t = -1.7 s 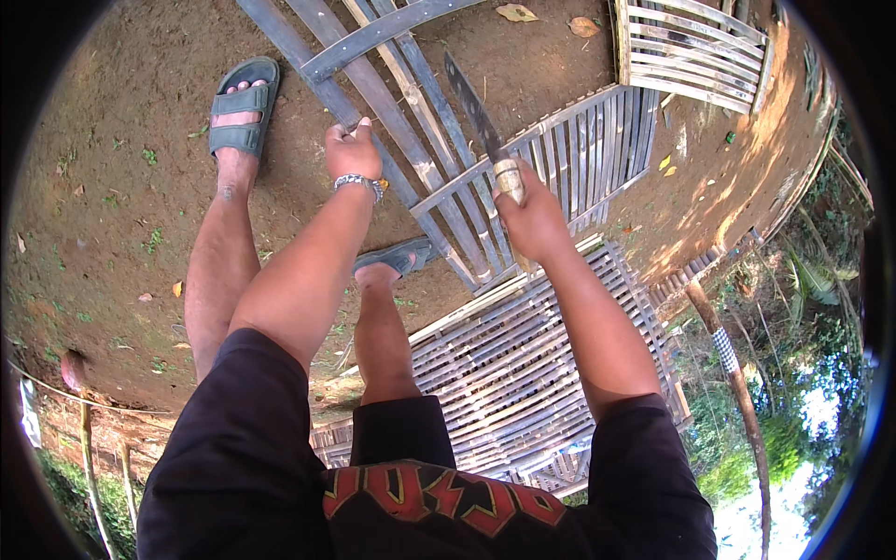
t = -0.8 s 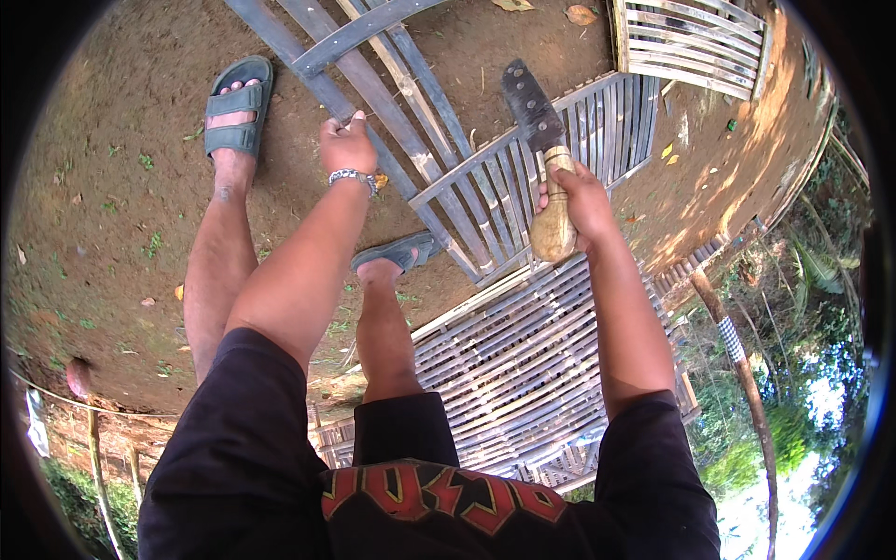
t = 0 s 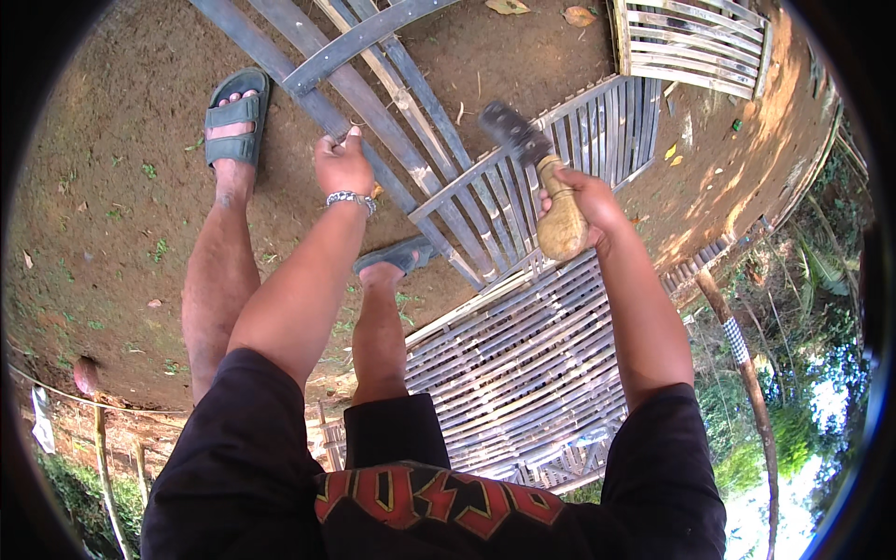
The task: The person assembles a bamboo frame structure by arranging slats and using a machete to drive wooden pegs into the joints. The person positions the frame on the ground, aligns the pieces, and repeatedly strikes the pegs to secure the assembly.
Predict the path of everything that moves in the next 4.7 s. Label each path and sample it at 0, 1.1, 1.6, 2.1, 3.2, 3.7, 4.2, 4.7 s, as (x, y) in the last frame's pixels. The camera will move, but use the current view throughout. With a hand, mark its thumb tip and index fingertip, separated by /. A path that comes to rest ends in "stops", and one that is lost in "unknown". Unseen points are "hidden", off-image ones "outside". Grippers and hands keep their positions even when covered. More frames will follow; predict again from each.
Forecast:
machete with wooden handle: (542, 165) (536, 204) (499, 274) (468, 287) (616, 143) (644, 145) (530, 219) (472, 235)
small bamboo door with diagonal brace: (693, 38) (693, 38) (693, 38) (693, 38) (693, 38) (690, 109) (528, 48) (512, 56)
left hand: (356, 130)/(351, 139) (341, 115)/(333, 126) (339, 93)/(319, 104) (333, 68)/(317, 78) (346, 342)/(329, 314) (367, 260)/(360, 235) (460, 45)/(465, 32) (417, 123)/(408, 82)
right hand: (559, 171)/(549, 175) (524, 230)/(527, 219) (478, 279)/(499, 283) (441, 294)/(461, 302) (606, 152)/(609, 144) (632, 162)/(640, 147) (511, 239)/(520, 224) (446, 261)/(460, 246)

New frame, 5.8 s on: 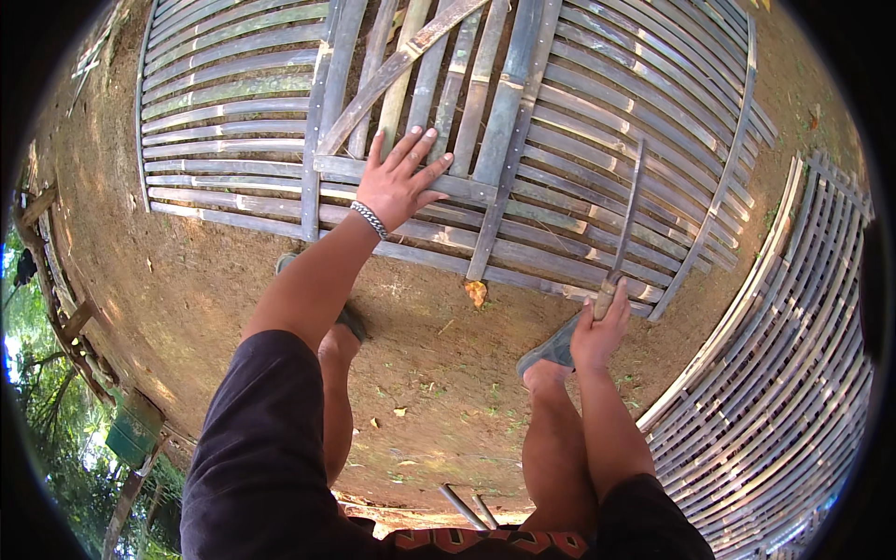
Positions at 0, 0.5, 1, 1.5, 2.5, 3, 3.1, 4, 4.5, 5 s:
machete with wooden handle: (624, 238) (611, 215) (590, 236) stops
small bamboo door with diagonal brace: (424, 77) (417, 53) (422, 46) (430, 53) (423, 63) (431, 68) stops
large slatted bamboo frame with door opening: (434, 231) (434, 231) (434, 231) (434, 231) (367, 229) (348, 223) (332, 218) (372, 224) (345, 239) (338, 249)
left hand: (437, 197)/(450, 157) (414, 264)/(413, 203) (283, 237)/(273, 214) (298, 229)/(290, 199) (296, 214)/(293, 193) (290, 211)/(290, 192) (287, 214)/(287, 195) (294, 215)/(291, 195) (276, 227)/(271, 209) (271, 229)/(259, 212)
right hand: (589, 300)/(623, 278) (559, 267)/(597, 240) (441, 194)/(445, 166) (438, 187)/(437, 161) (379, 180)/(384, 135) (384, 211)/(372, 170) (384, 216)/(371, 175) (401, 282)/(397, 241) (475, 292)/(462, 254) (571, 272)/(625, 253)

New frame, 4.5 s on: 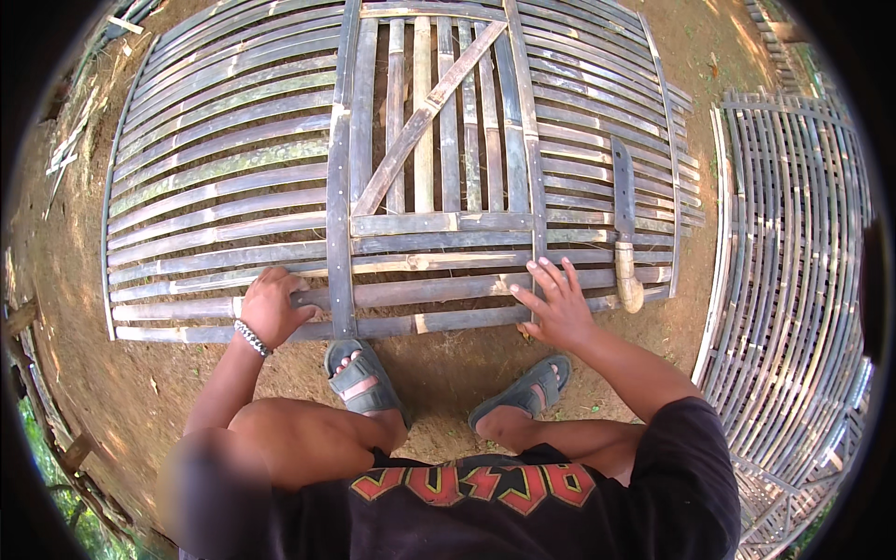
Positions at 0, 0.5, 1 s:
right hand: (525, 325)/(511, 287) (603, 270)/(640, 233) (614, 281)/(639, 248)

